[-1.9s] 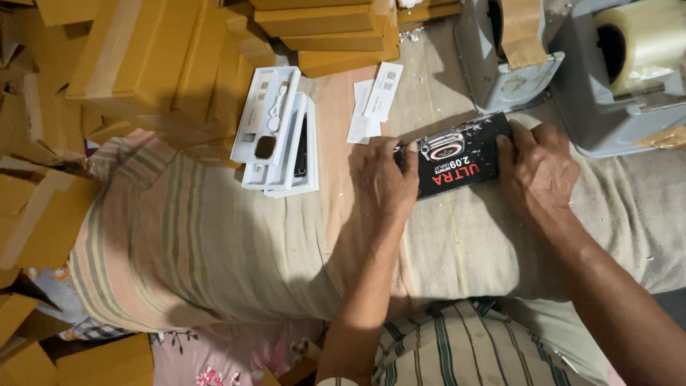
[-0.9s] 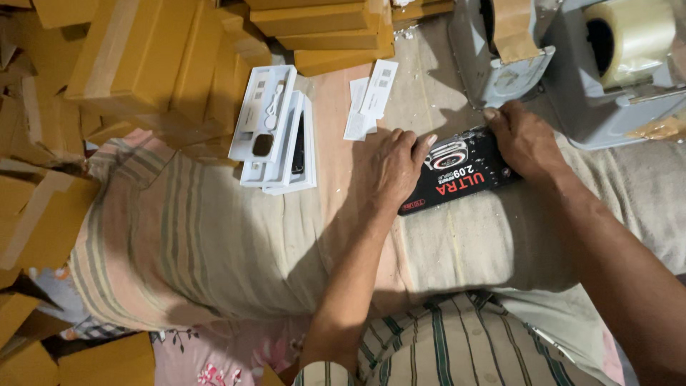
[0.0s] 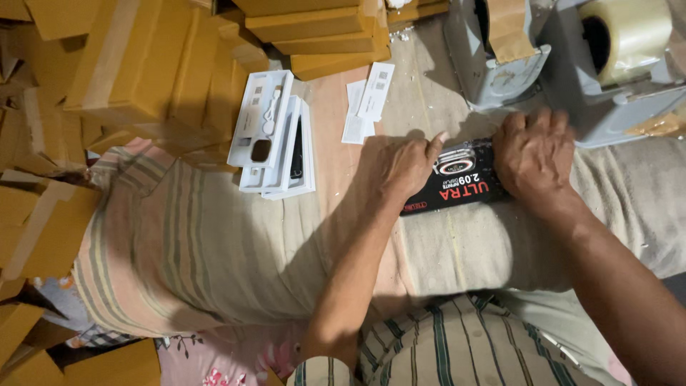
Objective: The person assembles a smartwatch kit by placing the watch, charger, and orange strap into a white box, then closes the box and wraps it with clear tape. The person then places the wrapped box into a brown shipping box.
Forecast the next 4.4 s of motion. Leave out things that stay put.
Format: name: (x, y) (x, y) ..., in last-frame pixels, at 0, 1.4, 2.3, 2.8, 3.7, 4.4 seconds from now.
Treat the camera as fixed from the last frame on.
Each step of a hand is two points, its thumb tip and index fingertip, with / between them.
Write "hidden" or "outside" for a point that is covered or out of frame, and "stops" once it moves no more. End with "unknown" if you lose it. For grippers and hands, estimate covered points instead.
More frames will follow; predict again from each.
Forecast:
left hand: (440, 133)/(420, 156) (455, 175)/(431, 155) (396, 201)/(395, 161) (580, 78)/(536, 117) (603, 71)/(589, 105) (602, 125)/(559, 179)
right hand: (499, 129)/(516, 128) (475, 184)/(495, 130) (563, 184)/(554, 154) (675, 71)/outside (677, 136)/outside (683, 154)/outside

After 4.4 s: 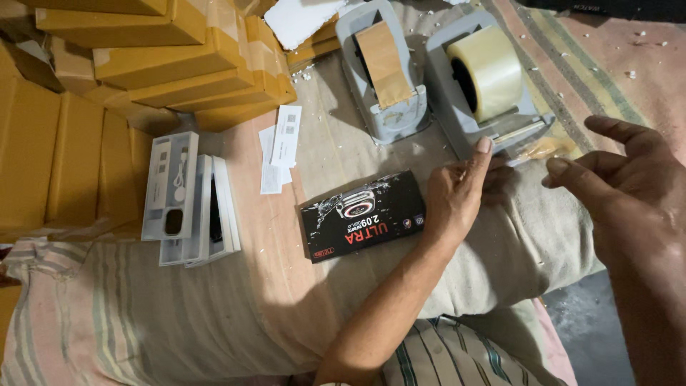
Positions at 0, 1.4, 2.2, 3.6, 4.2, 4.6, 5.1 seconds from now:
black smartwatch box: (363, 216) (363, 216) (363, 216) (380, 215) (369, 189) (373, 192) (349, 212)
strip of clear tape: (520, 160) (428, 264) (378, 247) (380, 229) (372, 201) hidden hidden
left hand: (488, 144)/(466, 196) (419, 244)/(417, 228) (374, 231)/(360, 203) (339, 251)/(354, 221) (369, 186)/(349, 176) (373, 197)/(344, 190) (357, 215)/(341, 207)
right hand: (555, 167)/(596, 128) (453, 267)/(463, 244) (393, 256)/(414, 254) (395, 233)/(416, 223) (378, 204)/(404, 194) (391, 216)/(407, 210) (365, 209)/(361, 187)

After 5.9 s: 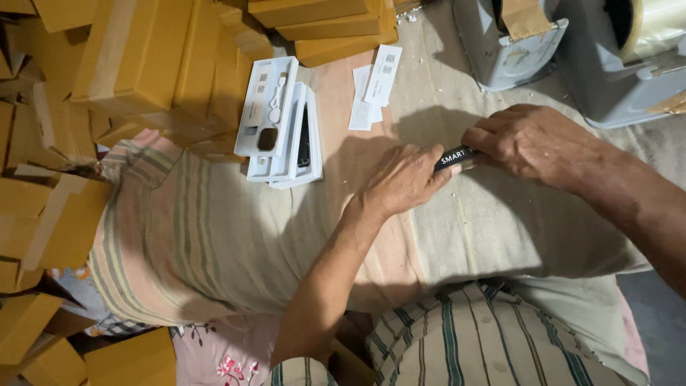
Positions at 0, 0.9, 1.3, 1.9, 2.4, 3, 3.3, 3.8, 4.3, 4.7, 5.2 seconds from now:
black smartwatch box: (461, 157) (484, 180) (472, 185) (484, 180) (492, 208) (470, 171) (482, 154) (471, 155) stops
left hand: (450, 170)/(429, 166) (444, 241)/(393, 158) (442, 237)/(389, 158) (440, 237)/(392, 155) (464, 231)/(440, 207) (470, 206)/(468, 123) (502, 199)/(498, 123) outside/(590, 60) (646, 5)/(624, 27) (635, 46)/(626, 45) (639, 52)/(623, 52)
right hand: (474, 162)/(468, 145) (423, 237)/(440, 163) (464, 198)/(486, 138) (420, 198)/(423, 149) (498, 193)/(523, 179) (526, 204)/(492, 209) (651, 173)/(637, 164) outside outside outside outside

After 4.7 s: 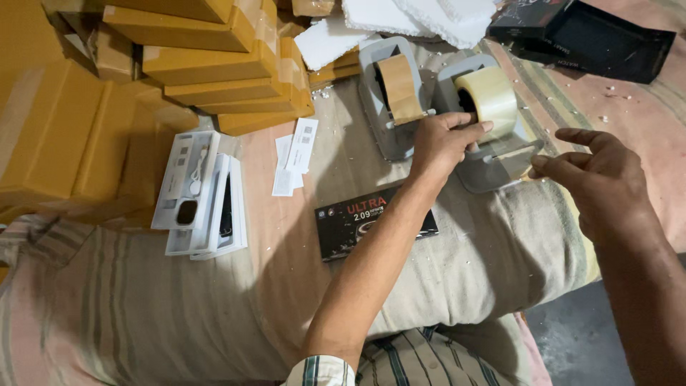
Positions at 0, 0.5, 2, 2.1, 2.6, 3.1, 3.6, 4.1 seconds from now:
black smartwatch box: (371, 222) (371, 222) (371, 222) (371, 222) (371, 222) (371, 222) (371, 222) (389, 217)
strip of clear tape: (519, 159) (520, 162) (514, 179) (508, 184) (451, 254) (384, 248) (389, 249) (391, 250)
left hand: (489, 127)/(485, 124) (490, 133)/(483, 130) (516, 167)/(510, 166) (510, 172)/(498, 177) (450, 251)/(447, 239) (379, 243)/(379, 225) (384, 245)/(383, 225) (399, 238)/(360, 197)
right hand: (539, 163)/(566, 139) (551, 164)/(570, 139) (519, 187)/(539, 173) (517, 187)/(538, 172) (466, 262)/(482, 240) (397, 252)/(420, 252) (402, 256)/(424, 256) (399, 259)/(423, 260)

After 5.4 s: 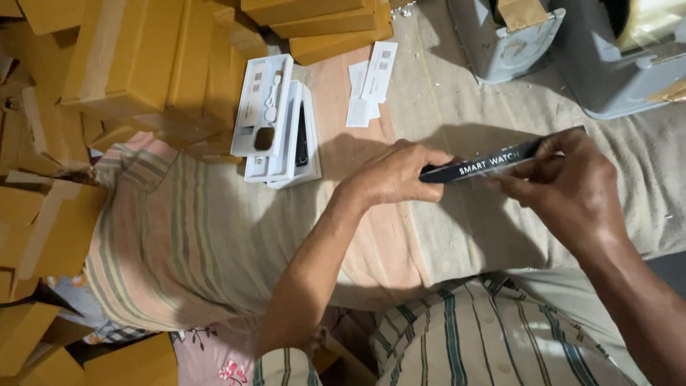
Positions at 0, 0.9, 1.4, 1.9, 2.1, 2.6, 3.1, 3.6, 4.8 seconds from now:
black smartwatch box: (498, 158) (497, 142) (482, 151) (478, 151) (481, 148) (481, 150) (480, 148) (483, 148) (505, 169)
left hand: (434, 196)/(451, 170) (492, 152)/(461, 148) (480, 157)/(455, 144) (461, 159)/(446, 147) (451, 165)/(438, 150) (443, 173)/(429, 162) (446, 171)/(430, 156) (457, 162)/(431, 159) (454, 198)/(441, 184)
right hand: (508, 180)/(542, 160) (502, 160)/(539, 133) (487, 155)/(486, 130) (488, 155)/(487, 130) (477, 159)/(491, 126) (460, 174)/(500, 131) (473, 159)/(495, 128) (496, 153)/(493, 126) (461, 196)/(463, 162)

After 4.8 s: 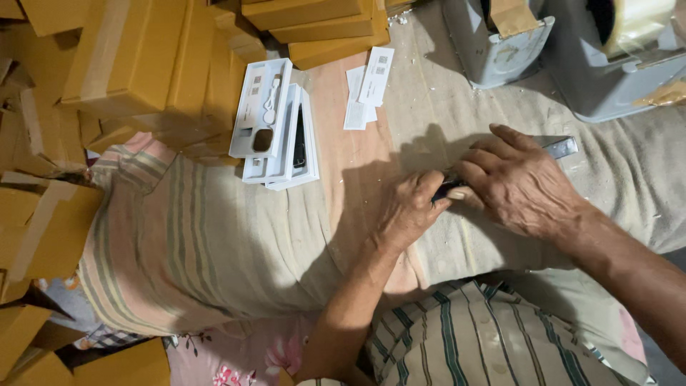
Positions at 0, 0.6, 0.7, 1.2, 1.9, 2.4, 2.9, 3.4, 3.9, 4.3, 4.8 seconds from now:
black smartwatch box: (498, 172) (503, 171) (505, 169) (469, 169) (470, 174) (482, 177) (482, 160) (484, 166) stops
left hand: (449, 200)/(436, 186) (457, 200)/(442, 179) (448, 201)/(440, 180) (436, 222)/(397, 145) (407, 198)/(392, 156) (464, 188)/(440, 137) (458, 206)/(432, 173) (401, 191)/(377, 151) (478, 170)/(456, 128) (486, 222)/(464, 139) (466, 227)/(415, 130)
right hand: (456, 197)/(458, 164) (453, 206)/(455, 168) (461, 203)/(460, 173) (479, 181)/(506, 115) (451, 164)/(475, 115) (493, 189)/(519, 140) (519, 188)/(532, 159) (382, 183)/(391, 128) (495, 156)/(518, 109) (485, 208)/(488, 136) (438, 208)/(430, 145)

